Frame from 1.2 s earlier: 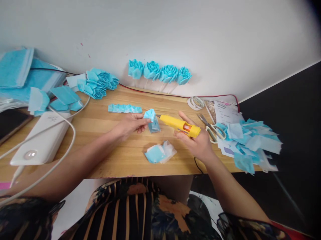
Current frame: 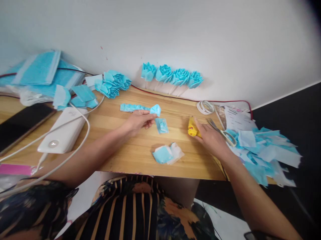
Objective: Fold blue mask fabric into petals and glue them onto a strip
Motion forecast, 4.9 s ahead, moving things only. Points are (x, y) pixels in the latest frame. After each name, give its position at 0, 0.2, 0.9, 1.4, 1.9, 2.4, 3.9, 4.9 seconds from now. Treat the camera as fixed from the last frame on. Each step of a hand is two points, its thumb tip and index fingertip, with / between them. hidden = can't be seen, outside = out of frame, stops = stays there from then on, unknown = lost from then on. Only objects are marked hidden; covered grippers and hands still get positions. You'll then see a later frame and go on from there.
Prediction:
yellow hot glue gun: (193, 127) (197, 128) (187, 118) stops
blue fabric petal: (155, 110) (155, 111) (120, 126) (122, 110) (129, 107) stops
strip of blue petals: (135, 108) (135, 108) (135, 110) (144, 110) (145, 112) (142, 112) (142, 111) (142, 114)
left hand: (157, 115)/(153, 120) (155, 117)/(150, 123) (124, 130)/(118, 140) (125, 113)/(122, 123) (128, 112)/(123, 119) (129, 112)/(123, 119) (131, 110)/(125, 118) (131, 112)/(126, 117)
right hand: (191, 134)/(191, 120) (197, 132)/(193, 121) (124, 102)/(122, 103) (135, 100)/(136, 101) (138, 105)/(135, 98) (134, 105)/(131, 97) (135, 105)/(132, 105) (133, 110)/(123, 99)

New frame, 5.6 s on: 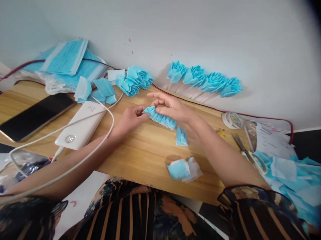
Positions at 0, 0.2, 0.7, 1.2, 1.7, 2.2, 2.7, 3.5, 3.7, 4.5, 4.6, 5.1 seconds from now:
right hand: (155, 111)/(145, 96) (153, 114)/(143, 100) (155, 112)/(148, 97) (155, 111)/(147, 97) (156, 111)/(147, 97) (160, 110)/(153, 93) (159, 112)/(153, 98) (153, 117)/(147, 102) (155, 116)/(149, 100) (154, 113)/(149, 99) (155, 113)/(150, 99) (158, 109)/(152, 96)

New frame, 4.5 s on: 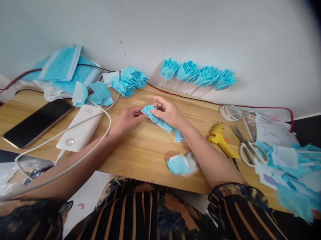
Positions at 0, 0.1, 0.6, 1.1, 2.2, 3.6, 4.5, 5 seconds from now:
strip of blue petals: (159, 120) (159, 120) (159, 119) (159, 119) (155, 114) (154, 114) (157, 116) (157, 113)
left hand: (150, 116)/(145, 119) (150, 116)/(146, 119) (148, 115)/(145, 119) (147, 114)/(145, 117) (137, 109)/(134, 98) (135, 107)/(134, 98) (142, 112)/(141, 95) (141, 111)/(138, 94)
right hand: (151, 111)/(145, 98) (151, 112)/(145, 98) (154, 107)/(148, 95) (154, 109)/(148, 96) (167, 124)/(158, 110) (148, 106)/(140, 102) (150, 110)/(142, 93) (154, 102)/(146, 87)

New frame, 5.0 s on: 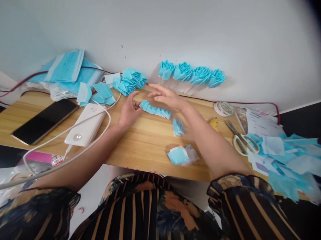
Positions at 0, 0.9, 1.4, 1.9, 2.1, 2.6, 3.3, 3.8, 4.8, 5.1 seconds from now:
blue fabric petal: (178, 127) (178, 127) (177, 127) (185, 125) (185, 125) (190, 120) (180, 120) (180, 118) (167, 99) (173, 107)
left hand: (141, 108)/(138, 93) (171, 127)/(174, 128) (174, 121)/(178, 119) (176, 132)/(184, 128) (178, 130)/(177, 134) (185, 123)/(183, 129) (179, 119)/(171, 128) (178, 123)/(172, 129) (169, 106)/(167, 108) (174, 113)/(168, 118)
right hand: (153, 100)/(146, 87) (210, 136)/(200, 131) (181, 133)/(177, 126) (187, 126)/(184, 126) (189, 125)/(187, 126) (194, 121)/(190, 119) (182, 117)/(179, 108) (185, 114)/(182, 109) (205, 107)/(199, 108) (202, 108)/(198, 102)

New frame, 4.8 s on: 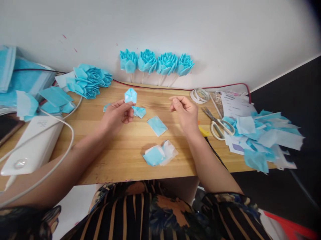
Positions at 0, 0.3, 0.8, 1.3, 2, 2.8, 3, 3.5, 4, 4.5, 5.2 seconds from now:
yellow hot glue gun: (202, 130) (202, 130) (190, 121) (175, 117) (163, 115) (164, 112) (164, 112) (162, 113) (165, 110) (182, 114) (186, 116)
blue fabric petal: (131, 96) (139, 104) (129, 94) (128, 95) (129, 95) (129, 95) (129, 95) (128, 95) (133, 99) (137, 101) (151, 101)
left hand: (135, 103)/(134, 107) (142, 111)/(137, 118) (133, 103)/(133, 106) (132, 102)/(132, 106) (132, 102)/(133, 108) (131, 102)/(133, 107) (131, 102)/(132, 108) (131, 102)/(132, 108) (134, 105)/(136, 110) (138, 108)/(139, 114) (138, 110)/(142, 111)
right hand: (173, 98)/(169, 100) (171, 101)/(167, 94) (192, 129)/(191, 116) (175, 114)/(169, 114) (158, 116)/(162, 125) (159, 114)/(164, 124) (159, 114)/(164, 123) (156, 119)/(157, 115) (161, 111)/(160, 117) (183, 120)/(186, 103) (157, 97)/(157, 100)

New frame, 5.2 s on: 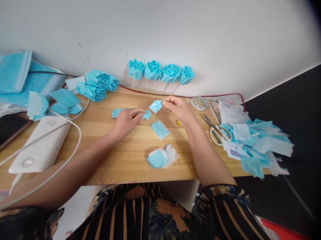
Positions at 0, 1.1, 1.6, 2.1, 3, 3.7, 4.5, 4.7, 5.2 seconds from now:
strip of blue petals: (121, 112) (121, 112) (121, 112) (121, 112) (121, 112) (136, 112) (137, 112) (132, 111) (131, 109)
blue fabric petal: (156, 106) (152, 116) (152, 117) (150, 117) (151, 117) (153, 113) (153, 113) (148, 110) (147, 112)
left hand: (143, 114)/(147, 115) (141, 124)/(148, 121) (141, 122)/(146, 120) (141, 122)/(147, 121) (140, 120)/(143, 117) (142, 121)/(145, 119) (145, 121)/(148, 119) (137, 112)/(142, 109) (139, 115)/(144, 112)
right hand: (162, 102)/(162, 105) (156, 114)/(155, 117) (158, 111)/(156, 117) (154, 113)/(147, 107) (157, 114)/(150, 108) (158, 111)/(152, 108) (155, 106)/(150, 104) (149, 109)/(147, 109) (149, 102)/(144, 100)

